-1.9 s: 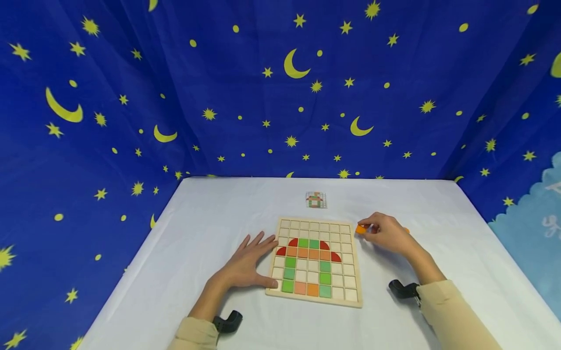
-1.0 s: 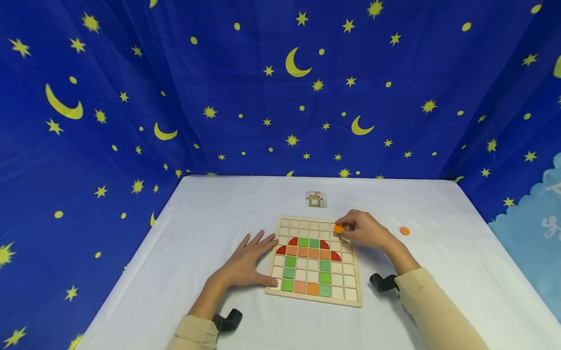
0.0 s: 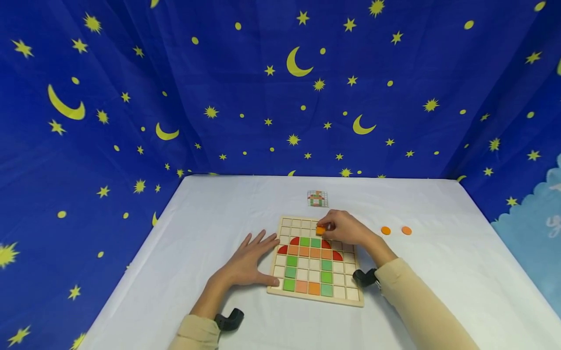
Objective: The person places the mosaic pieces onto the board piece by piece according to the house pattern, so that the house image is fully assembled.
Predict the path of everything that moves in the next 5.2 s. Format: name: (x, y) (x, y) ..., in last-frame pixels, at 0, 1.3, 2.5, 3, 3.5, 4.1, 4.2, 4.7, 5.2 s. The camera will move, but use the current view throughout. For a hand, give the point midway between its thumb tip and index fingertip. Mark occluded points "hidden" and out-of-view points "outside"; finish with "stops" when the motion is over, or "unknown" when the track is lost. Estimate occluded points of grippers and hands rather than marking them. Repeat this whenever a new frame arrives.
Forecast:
orange round piece: (386, 230) (386, 230) (386, 229) (385, 230) (373, 229) (359, 225) (356, 224) (344, 224) (331, 223)
right hand: (317, 231) (337, 227) (379, 227) (381, 230) (369, 228) (355, 224) (353, 224) (340, 225) (327, 224)

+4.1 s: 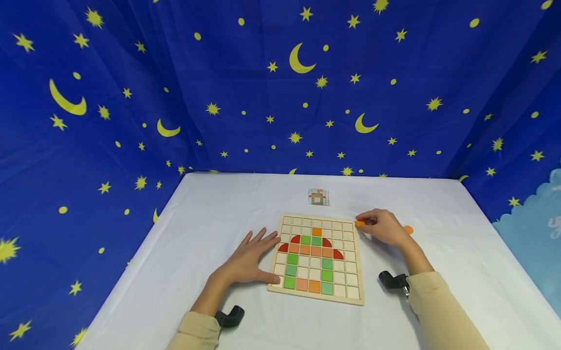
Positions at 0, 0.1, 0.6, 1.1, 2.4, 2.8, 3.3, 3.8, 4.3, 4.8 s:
orange round piece: (360, 224) (358, 223) (346, 223) (333, 221) (317, 224) stops
right hand: (356, 223) (355, 223) (341, 224) (328, 223) (316, 223) (328, 221) (351, 225) (374, 226) (396, 225) (405, 230)

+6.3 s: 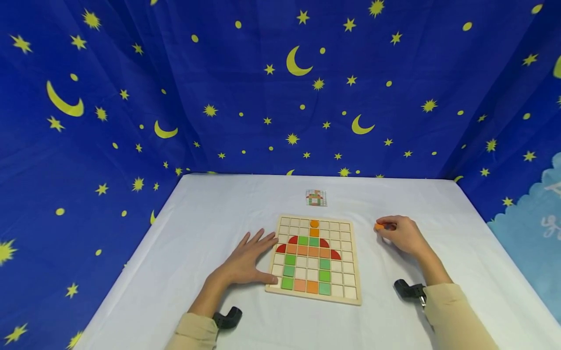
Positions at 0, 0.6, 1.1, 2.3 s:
salmon-orange round piece: (379, 227) (358, 224) (344, 223) (325, 223)
right hand: (377, 227) (354, 225) (340, 224) (323, 223)

